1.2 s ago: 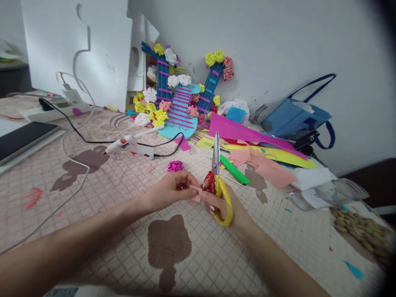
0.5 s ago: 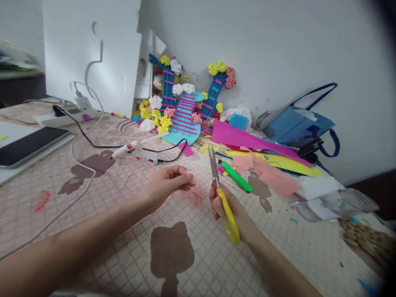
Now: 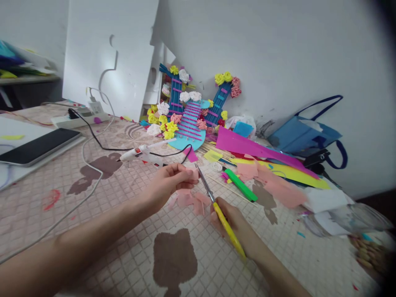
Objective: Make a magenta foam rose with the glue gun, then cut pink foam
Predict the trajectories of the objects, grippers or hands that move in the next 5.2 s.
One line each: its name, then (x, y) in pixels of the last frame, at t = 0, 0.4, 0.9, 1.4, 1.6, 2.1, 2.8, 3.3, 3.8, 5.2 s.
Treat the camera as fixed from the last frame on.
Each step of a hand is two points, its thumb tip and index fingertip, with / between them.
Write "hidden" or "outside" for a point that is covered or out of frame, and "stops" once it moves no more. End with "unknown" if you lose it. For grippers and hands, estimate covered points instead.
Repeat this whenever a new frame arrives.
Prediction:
yellow and red handled scissors: (215, 203) (214, 203) (214, 203) (214, 202) (214, 202) (214, 203) (216, 204) (228, 195) (227, 194) (213, 203)
small rounded pink foam petal: (194, 175) (193, 176) (193, 174) (192, 174) (191, 173) (190, 172) (191, 175) (205, 198) (207, 203) (193, 174)
left hand: (195, 172)/(188, 177) (194, 173)/(188, 177) (194, 173)/(187, 177) (194, 171)/(188, 176) (193, 170)/(188, 175) (191, 169)/(187, 173) (193, 171)/(187, 175) (207, 193)/(201, 198) (209, 199)/(201, 202) (194, 171)/(188, 175)
right hand: (205, 215)/(216, 219) (207, 215)/(216, 219) (206, 215)/(215, 218) (208, 216)/(217, 218) (208, 216)/(216, 219) (208, 217)/(216, 219) (209, 216)/(217, 223) (205, 208)/(216, 202) (211, 202)/(216, 205) (203, 215)/(214, 221)

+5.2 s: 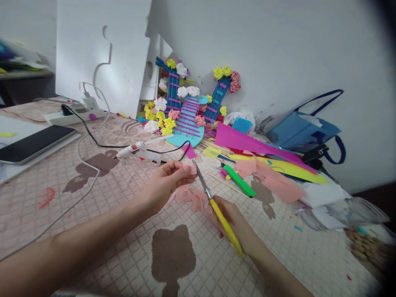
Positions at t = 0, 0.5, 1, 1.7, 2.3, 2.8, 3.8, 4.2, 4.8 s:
yellow and red handled scissors: (212, 200) (212, 199) (215, 196) (220, 189) (219, 189) (224, 181) (227, 182) stops
small rounded pink foam petal: (191, 170) (191, 169) (169, 178) hidden hidden hidden hidden (169, 183) (169, 183)
small pink foam piece: hidden hidden hidden hidden hidden (209, 193) (208, 191) (208, 200) (208, 203)
left hand: (192, 168)/(186, 172) (192, 169)/(186, 173) (175, 175)/(169, 177) (177, 202)/(185, 199) (196, 197)/(198, 196) (201, 193)/(207, 192) (201, 188)/(202, 188) (203, 195)/(204, 187) (208, 205)/(205, 190)
right hand: (202, 211)/(213, 217) (200, 211)/(212, 217) (205, 207)/(216, 213) (214, 204)/(218, 205) (210, 199)/(218, 204) (214, 190)/(217, 195) (211, 196)/(217, 196) stops

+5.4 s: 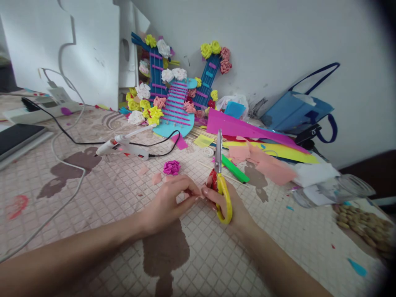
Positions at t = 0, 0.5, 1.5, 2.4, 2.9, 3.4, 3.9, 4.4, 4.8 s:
yellow and red handled scissors: (218, 175) (217, 177) (217, 180) (216, 181) (212, 183) (207, 186) (215, 182) stops
small pink foam piece: (202, 193) (198, 193) (198, 196) (195, 193) (193, 194) (192, 195) (195, 196) stops
left hand: (197, 196)/(199, 197) (200, 195)/(194, 195) (201, 198)/(194, 199) (201, 196)/(194, 190) (201, 198)/(194, 191) (196, 202)/(196, 192) (200, 200)/(194, 200) (196, 184)/(196, 201) (202, 199)/(196, 202)
right hand: (201, 187)/(209, 187) (199, 189)/(207, 188) (199, 191)/(208, 188) (197, 194)/(206, 190) (195, 194)/(203, 190) (191, 199)/(201, 193) (196, 193)/(205, 189) (197, 192)/(206, 189) (200, 190)/(206, 189)

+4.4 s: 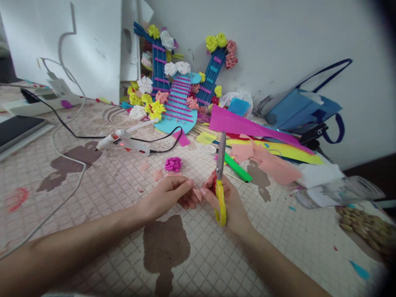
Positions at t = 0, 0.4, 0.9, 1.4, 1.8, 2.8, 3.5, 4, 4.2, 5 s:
yellow and red handled scissors: (219, 180) (221, 179) (220, 179) (217, 181) (217, 180) (216, 179) (215, 180) (208, 187) (205, 189) (204, 188)
small pink foam piece: (197, 194) (200, 194) (199, 194) (197, 195) (198, 195) (198, 192) (196, 178) (181, 149) stops
left hand: (199, 182)/(199, 199) (204, 197)/(198, 200) (204, 197)/(197, 200) (205, 199)/(197, 202) (204, 193)/(199, 201) (203, 193)/(197, 200) (195, 175)/(188, 182) (175, 150)/(175, 156) (178, 148)/(179, 156) (182, 150)/(182, 157)
right hand: (200, 190)/(209, 187) (203, 188)/(209, 187) (201, 187)/(208, 187) (198, 192)/(207, 188) (200, 190)/(208, 188) (199, 191)/(207, 187) (199, 192)/(206, 189) (196, 197)/(200, 199) stops

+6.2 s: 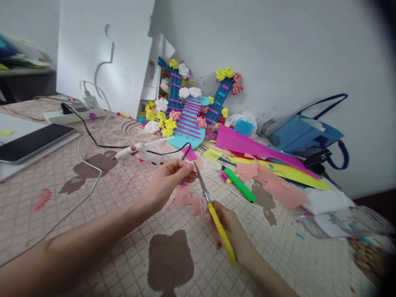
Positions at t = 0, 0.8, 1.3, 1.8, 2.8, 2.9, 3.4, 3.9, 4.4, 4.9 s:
yellow and red handled scissors: (210, 204) (226, 194) (224, 194) (220, 200) (223, 193) (223, 192) (223, 193) (222, 194) stops
small pink foam piece: (192, 167) (205, 208) (205, 210) (209, 209) (202, 207) (202, 207) (206, 206) stops
left hand: (194, 166)/(192, 172) (211, 209)/(205, 215) (212, 212)/(205, 216) (213, 208)/(205, 208) (198, 209)/(204, 209) (201, 209)/(204, 210) (210, 208)/(204, 207) (209, 207)/(201, 203) (210, 208)/(202, 202) (211, 211)/(204, 202)
right hand: (196, 215)/(207, 222) (208, 208)/(214, 205) (207, 209)/(213, 205) (202, 213)/(214, 208) (208, 204)/(213, 205) (209, 203)/(213, 204) (208, 206)/(213, 204) (206, 207)/(211, 205) (207, 206)/(212, 204) (206, 210)/(213, 206)

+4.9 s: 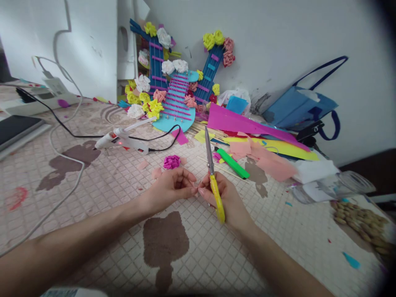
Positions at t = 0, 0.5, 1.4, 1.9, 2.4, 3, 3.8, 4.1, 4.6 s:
left hand: (201, 191)/(195, 183) (200, 194)/(196, 185) (201, 190)/(195, 194) (202, 199)/(197, 198) (201, 193)/(197, 193) (200, 187)/(195, 193) (200, 192)/(195, 185) stops

